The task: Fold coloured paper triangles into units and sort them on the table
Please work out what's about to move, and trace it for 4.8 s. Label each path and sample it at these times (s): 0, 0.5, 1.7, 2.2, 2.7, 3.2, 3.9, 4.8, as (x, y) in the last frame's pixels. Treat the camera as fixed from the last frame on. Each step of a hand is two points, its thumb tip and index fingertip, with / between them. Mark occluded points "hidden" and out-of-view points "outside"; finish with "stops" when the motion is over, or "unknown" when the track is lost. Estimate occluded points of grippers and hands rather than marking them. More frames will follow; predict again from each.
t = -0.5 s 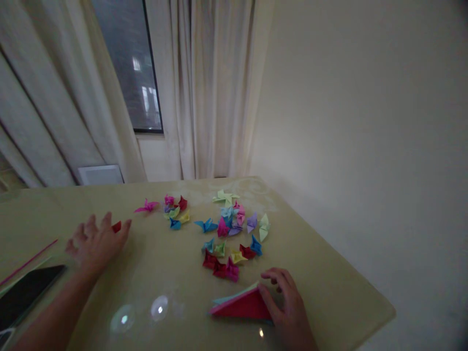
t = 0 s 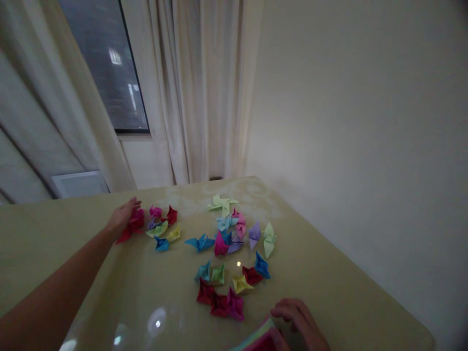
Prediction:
red paper crane: (130, 228) hidden (84, 278) (84, 278) (84, 278) (84, 278) (84, 278) hidden
pink paper crane: (138, 214) hidden (126, 255) stops
magenta origami piece: (156, 213) hidden hidden hidden hidden hidden hidden (148, 254)
dark red origami boat: (172, 215) (184, 225) (194, 255) (188, 264) (186, 302) (180, 306) stops
dark red origami boat: hidden hidden hidden hidden hidden (191, 257) (199, 289) (201, 296)
yellow origami boat: (174, 234) (174, 234) (174, 234) (174, 234) (174, 234) (174, 234) (151, 298) (182, 265)
left hand: (139, 197)/(143, 206) (184, 227)/(184, 225) (196, 260)/(200, 248) (150, 261)/(155, 258) (153, 265)/(155, 269) (183, 241)/(184, 245) (143, 284)/(149, 285) (144, 262)/(152, 255)

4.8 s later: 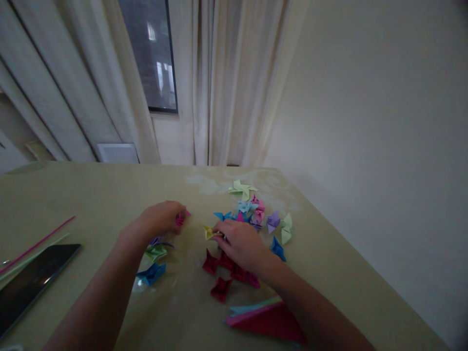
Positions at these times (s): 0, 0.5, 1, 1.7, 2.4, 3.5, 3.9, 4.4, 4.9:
red paper crane: hidden hidden hidden hidden hidden (155, 225) (209, 205) (234, 194) (237, 198)
pink paper crane: (184, 211) (184, 211) (184, 211) (198, 204) (217, 229) (202, 231) stops
magenta origami piece: (181, 218) (206, 211) (234, 201) (217, 226) (218, 231) stops
yellow origami boat: (211, 233) (206, 246) stops
left hand: (177, 224)/(183, 221) (208, 202)/(208, 203) (196, 202)/(197, 195) (204, 211)/(202, 204) (173, 212)/(174, 197) (153, 222)/(156, 219) (205, 202)/(205, 207) (197, 212)/(196, 214) (165, 233)/(172, 227)
right hand: (216, 238)/(214, 236) (217, 224)/(219, 207) (241, 209)/(238, 204) (228, 223)/(224, 221) (217, 229)/(213, 225) (218, 228)/(212, 226) (221, 220)/(219, 200) (240, 203)/(238, 199) (242, 205)/(239, 204)

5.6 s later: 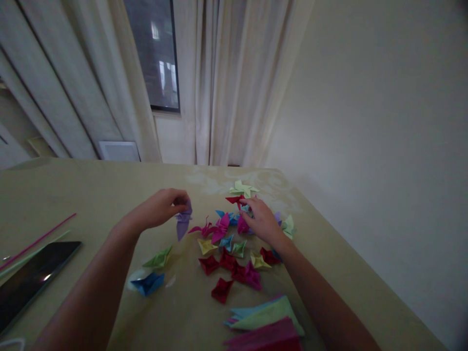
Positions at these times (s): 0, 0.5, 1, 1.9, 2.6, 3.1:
purple paper crane: (183, 221) (217, 226) (235, 207) hidden hidden hidden
green origami boat: (159, 259) (159, 259) (159, 259) (229, 244) (210, 267) (219, 285)
blue origami boat: (148, 284) (148, 284) (148, 284) (148, 284) (148, 294) (215, 289)
left hand: (188, 208)/(188, 211) (220, 209)/(216, 211) (180, 243)/(181, 230) (221, 222)/(218, 224) (174, 271)/(170, 257) (200, 281)/(202, 258)
right hand: (242, 211)/(238, 202) (226, 220)/(226, 200) (240, 207)/(237, 207) (225, 232)/(223, 226) (223, 257)/(219, 259) (249, 228)/(249, 231)

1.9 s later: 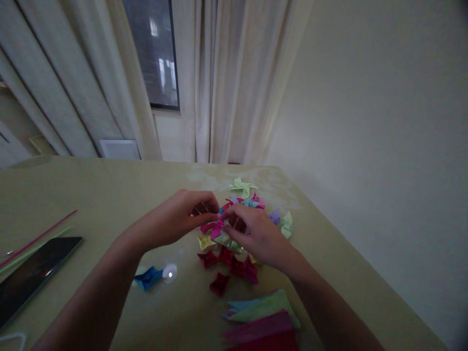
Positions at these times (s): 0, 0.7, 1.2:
green origami boat: (226, 239) (207, 258) (217, 279)
blue origami boat: (149, 278) (148, 276) (208, 267)
left hand: (218, 218)/(215, 219) (173, 266)/(169, 252) (198, 275)/(200, 253)
right hand: (223, 228)/(220, 222) (220, 252)/(216, 253) (246, 223)/(246, 225)

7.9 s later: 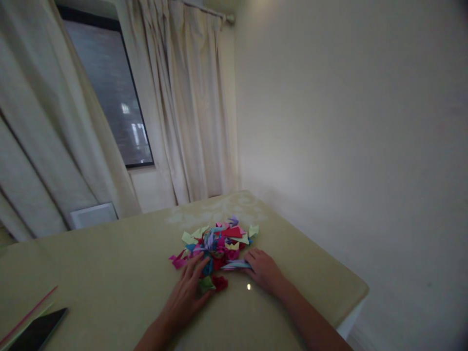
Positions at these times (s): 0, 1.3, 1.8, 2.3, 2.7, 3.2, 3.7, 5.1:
stack of coloured paper triangles: (238, 264) (225, 242) (220, 249) (213, 257) (211, 254) (222, 241) (208, 258) (214, 258)
pink paper crane: (178, 260) (175, 256) (184, 255) (157, 283) (157, 284) hidden hidden hidden
pale green paper pinwheel: (194, 236) (194, 236) (194, 236) (158, 249) (152, 256) stops
left hand: (207, 285)/(209, 259) (204, 273)/(193, 250) (213, 283)/(201, 249) (211, 278)/(200, 249) (198, 269)/(198, 259) (180, 265)/(170, 253) (195, 276)/(196, 254) (205, 285)/(206, 264)
right hand: (243, 269)/(244, 264) (233, 216)/(234, 219) unknown

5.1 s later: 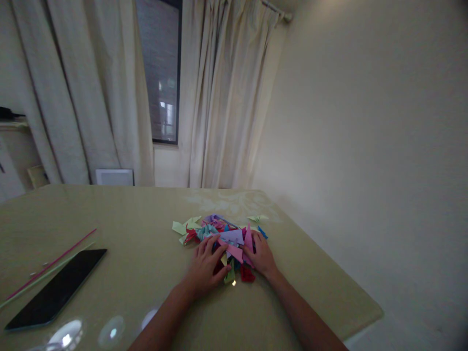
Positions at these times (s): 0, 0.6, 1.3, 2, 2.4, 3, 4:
stack of coloured paper triangles: (235, 243) (228, 237) hidden hidden hidden hidden hidden
left hand: (226, 264)/(228, 246) (222, 258)/(220, 247) (217, 254)/(215, 241) (219, 254)/(216, 232) (224, 264)/(225, 238) (223, 255)/(224, 234) (205, 244)/(199, 230)
right hand: (243, 244)/(246, 233) (239, 237)/(237, 229) (251, 226)/(247, 225) (247, 230)/(252, 217) (224, 229)/(226, 216) (210, 237)/(209, 236) (217, 309)/(209, 264)

